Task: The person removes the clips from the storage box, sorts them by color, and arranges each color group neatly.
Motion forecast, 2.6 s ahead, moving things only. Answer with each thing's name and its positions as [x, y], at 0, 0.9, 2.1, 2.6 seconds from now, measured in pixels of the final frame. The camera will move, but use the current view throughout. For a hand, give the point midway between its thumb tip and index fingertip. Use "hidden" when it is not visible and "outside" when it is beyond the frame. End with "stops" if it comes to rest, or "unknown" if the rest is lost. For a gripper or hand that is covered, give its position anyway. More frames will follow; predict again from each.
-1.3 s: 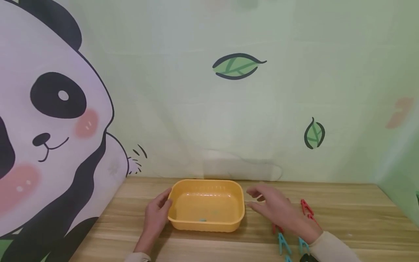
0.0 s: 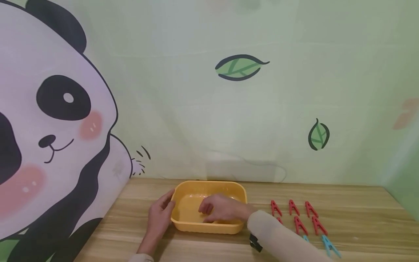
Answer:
blue plastic clip: [203, 221] [199, 220] [228, 198] [244, 198]
right hand: [201, 211] [200, 213] [226, 195] [239, 195]

